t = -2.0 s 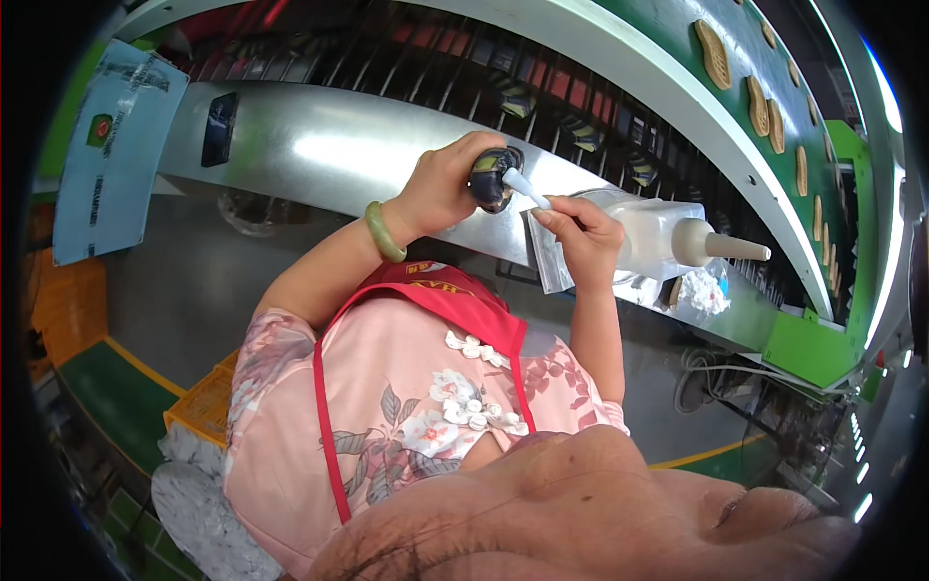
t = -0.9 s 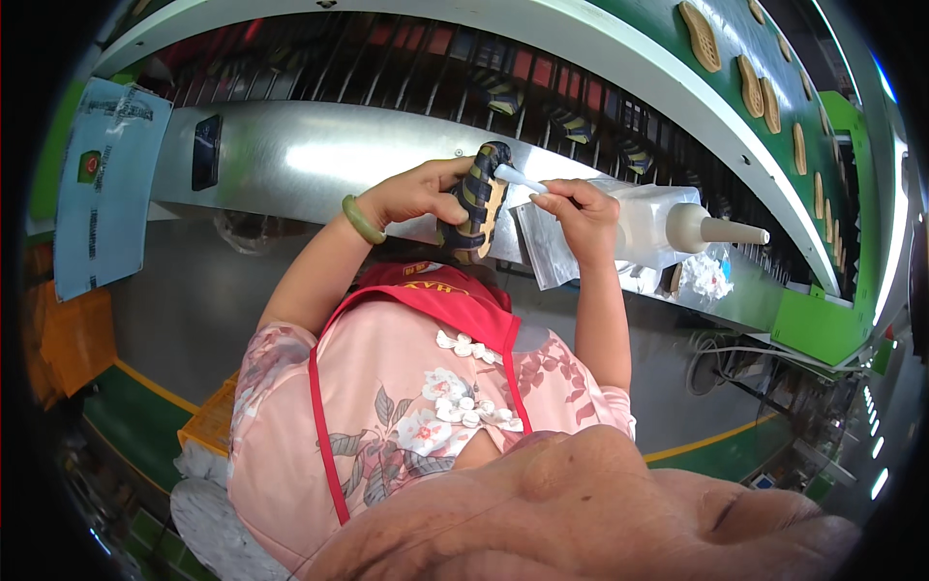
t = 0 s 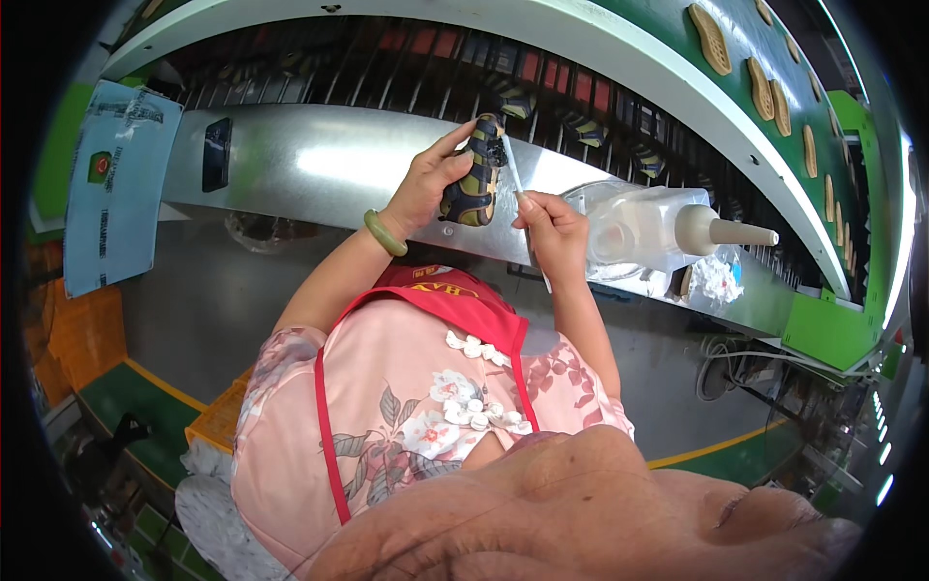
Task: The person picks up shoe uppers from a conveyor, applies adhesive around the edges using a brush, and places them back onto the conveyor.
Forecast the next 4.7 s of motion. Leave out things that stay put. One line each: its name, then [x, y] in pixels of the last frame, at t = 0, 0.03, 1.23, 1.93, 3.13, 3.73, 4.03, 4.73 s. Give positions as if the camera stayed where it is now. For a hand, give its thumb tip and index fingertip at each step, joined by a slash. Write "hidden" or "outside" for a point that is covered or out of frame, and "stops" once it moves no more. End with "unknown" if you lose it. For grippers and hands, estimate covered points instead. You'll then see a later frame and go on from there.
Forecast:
navy and olive sandal upper on a last: [473, 171] [473, 172] [458, 177] [455, 193] [458, 205] [460, 208] [459, 200] [462, 165]
pale blue toothbrush-style glue brush: [518, 186] [518, 185] [504, 203] [500, 207] [496, 216] [505, 213] [516, 175] [527, 173]
left hand: [468, 154]/[478, 128] [469, 156]/[479, 129] [449, 149]/[473, 149] [454, 159]/[472, 185] [464, 172]/[479, 200] [461, 174]/[477, 206] [457, 169]/[475, 195] [492, 186]/[470, 134]
right hand: [522, 203]/[519, 200] [523, 201]/[519, 198] [512, 219]/[517, 210] [511, 216]/[517, 205] [513, 219]/[515, 209] [528, 206]/[529, 193] [534, 184]/[537, 175] [531, 196]/[529, 189]

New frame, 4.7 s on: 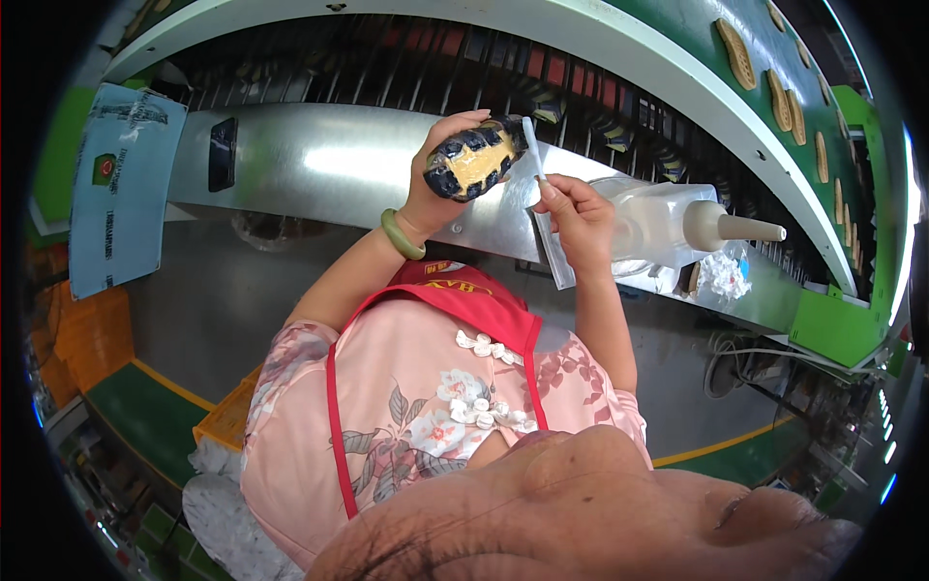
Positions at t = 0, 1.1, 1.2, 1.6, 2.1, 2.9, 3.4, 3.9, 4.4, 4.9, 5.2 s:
navy and olive sandal upper on a last: [473, 158] [474, 147] [474, 148] [475, 147] [476, 141] [485, 139] [445, 115] [466, 138] [473, 158] [485, 152] [488, 162]
pale blue toothbrush-style glue brush: [539, 166] [536, 155] [536, 154] [527, 175] [529, 191] [527, 193] [606, 229] [605, 259] stops
small white wiping cloth: [661, 275] [661, 275] [661, 275] [661, 275] [661, 275] [661, 275] [661, 275] [661, 275] [660, 265] [636, 297] [535, 213]
left hand: [504, 179]/[482, 127] [474, 142]/[473, 122] [474, 143]/[472, 124] [475, 141]/[474, 122] [474, 135]/[475, 113] [479, 135]/[489, 109] [461, 136]/[452, 87] [443, 111]/[485, 135] [463, 149]/[508, 158] [475, 140]/[518, 150] [476, 154]/[508, 161]
right hand: [543, 189]/[540, 182] [542, 182]/[537, 173] [543, 179]/[540, 170] [533, 196]/[534, 184] [532, 211]/[532, 197] [532, 213]/[534, 201] [602, 251]/[602, 244] [624, 266]/[630, 260] [654, 269]/[668, 268] [646, 282]/[650, 274] [549, 201]/[554, 182]

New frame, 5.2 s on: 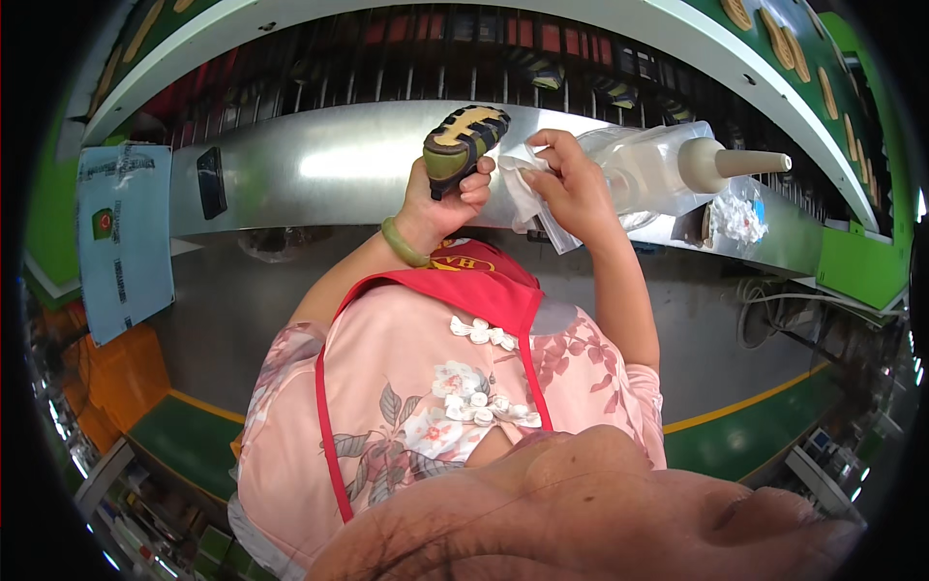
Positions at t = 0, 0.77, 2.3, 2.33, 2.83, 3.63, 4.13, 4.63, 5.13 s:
navy and olive sandal upper on a last: [463, 147] [471, 168] [483, 180] [485, 179] [438, 129] [478, 126] [447, 139] [453, 148] [464, 159]
small white wiping cloth: [521, 190] [499, 128] [549, 146] [554, 144] [661, 215] [601, 209] [553, 178] [507, 157] [515, 164]
left hand: [449, 141]/[484, 142] [451, 153]/[481, 161] [470, 166]/[504, 176] [474, 169]/[505, 178] [422, 127]/[456, 130] [461, 120]/[501, 128] [440, 130]/[491, 135] [437, 139]/[482, 145] [441, 140]/[481, 155]
right hand: [533, 176]/[535, 156] [512, 125]/[515, 116] [556, 146]/[568, 124] [561, 142]/[574, 120] [673, 225]/[686, 217] [603, 224]/[616, 203] [563, 178]/[568, 173] [520, 159]/[523, 148] [534, 148]/[541, 145]

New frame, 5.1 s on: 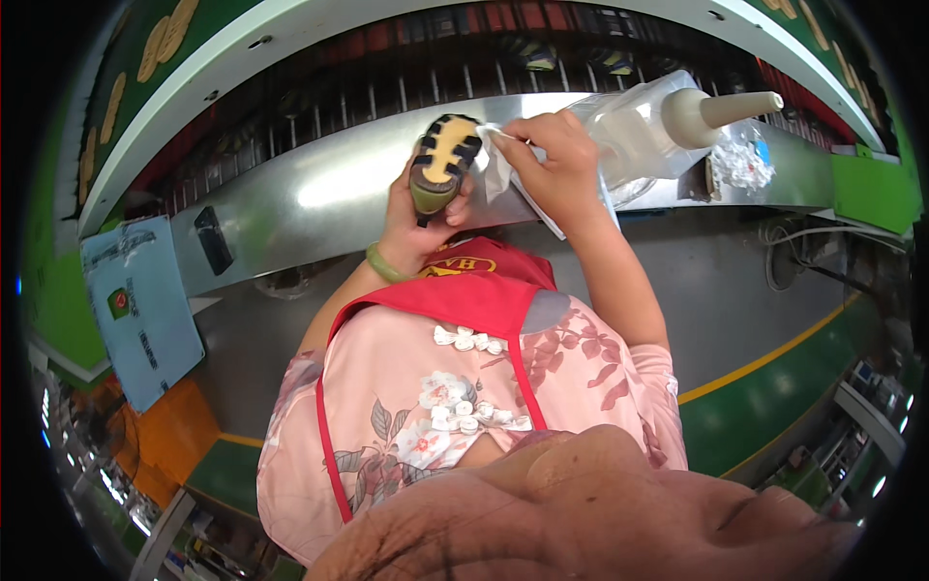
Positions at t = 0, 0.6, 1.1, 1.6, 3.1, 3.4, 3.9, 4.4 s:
navy and olive sandal upper on a last: [443, 164] [414, 98] [436, 70] hidden hidden hidden hidden hidden
navy and olive sandal upper on a last: hidden hidden hidden hidden [357, 167] [394, 199] [434, 176] [421, 189]
pale blue toothbrush-style glue brush: [608, 206] [608, 206] [608, 206] [608, 206] [609, 195] [612, 203] [513, 191] [478, 200]
small white wiping cloth: [491, 160] [667, 196] stops
left hand: [415, 150]/[458, 156] [419, 92]/[421, 91] [444, 56]/[431, 64] [371, 57]/[359, 42] [381, 206]/[373, 147] [439, 238]/[419, 157] [454, 177]/[413, 143] [432, 173]/[395, 151]
right hand: [508, 140]/[514, 135] [672, 187]/[687, 188] [632, 267]/[642, 260] [644, 238]/[651, 231] [608, 212]/[604, 206] [613, 214]/[620, 211] [534, 218]/[516, 213] [499, 230]/[489, 219]

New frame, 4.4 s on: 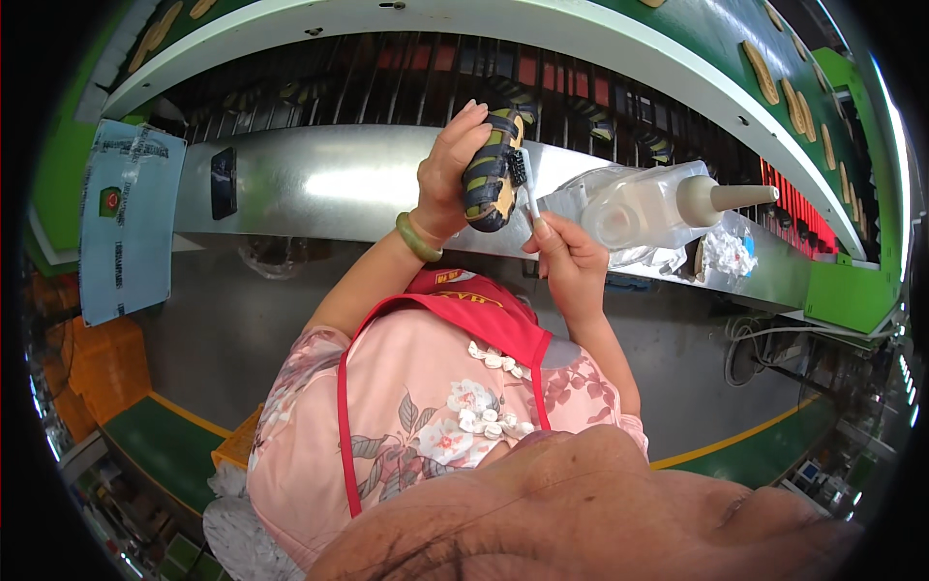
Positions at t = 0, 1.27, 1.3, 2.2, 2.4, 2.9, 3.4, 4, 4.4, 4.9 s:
navy and olive sandal upper on a last: [492, 170] [504, 165] [505, 165] [515, 189] [512, 197] [502, 192] [485, 174] [492, 187] stops
pale blue toothbrush-style glue brush: [531, 198] [545, 201] [545, 201] [558, 203] [559, 200] [555, 179] [524, 206] [539, 182] [545, 182] [533, 204]
left hand: [501, 164]/[490, 129] [513, 169]/[507, 128] [514, 169]/[509, 129] [507, 240]/[533, 191] [503, 245]/[535, 192] [483, 172]/[517, 160] [462, 153]/[495, 144] [484, 177]/[497, 147] [483, 175]/[502, 153] [478, 162]/[503, 164]
right hand: [539, 228]/[533, 218] [550, 221]/[553, 208] [550, 222]/[554, 209] [561, 217]/[567, 204] [563, 215]/[569, 203] [555, 206]/[558, 198] [536, 225]/[540, 216] [545, 204]/[543, 199] [551, 204]/[554, 195] [544, 220]/[547, 211]

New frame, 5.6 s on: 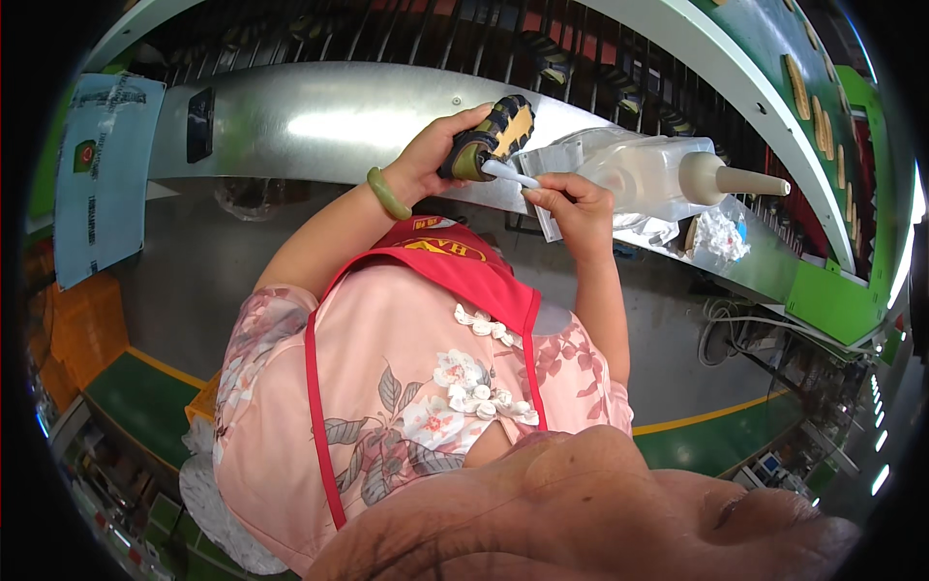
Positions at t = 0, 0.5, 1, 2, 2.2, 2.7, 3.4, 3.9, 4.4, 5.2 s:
navy and olive sandal upper on a last: [489, 141] [486, 140] [484, 122] [469, 102] [485, 113] [500, 124] [500, 129] [497, 131] stops
pale blue toothbrush-style glue brush: [520, 179] [543, 171] [520, 163] [587, 132] [573, 142] [563, 128] [548, 147] [544, 162] stops
left hand: [485, 106]/[504, 132] [482, 109]/[504, 132] [480, 97]/[499, 91] [483, 148]/[490, 78] [509, 147]/[506, 85] [506, 127]/[517, 86] [504, 128]/[516, 92] [499, 131]/[512, 96] [502, 140]/[512, 99] [500, 139]/[512, 102]
right hand: [532, 193]/[538, 184] [559, 177]/[563, 165] [528, 188]/[530, 180] [585, 159]/[581, 151] [578, 164]/[574, 156] [566, 153]/[570, 144] [558, 172]/[562, 161] [554, 182]/[559, 171] stops

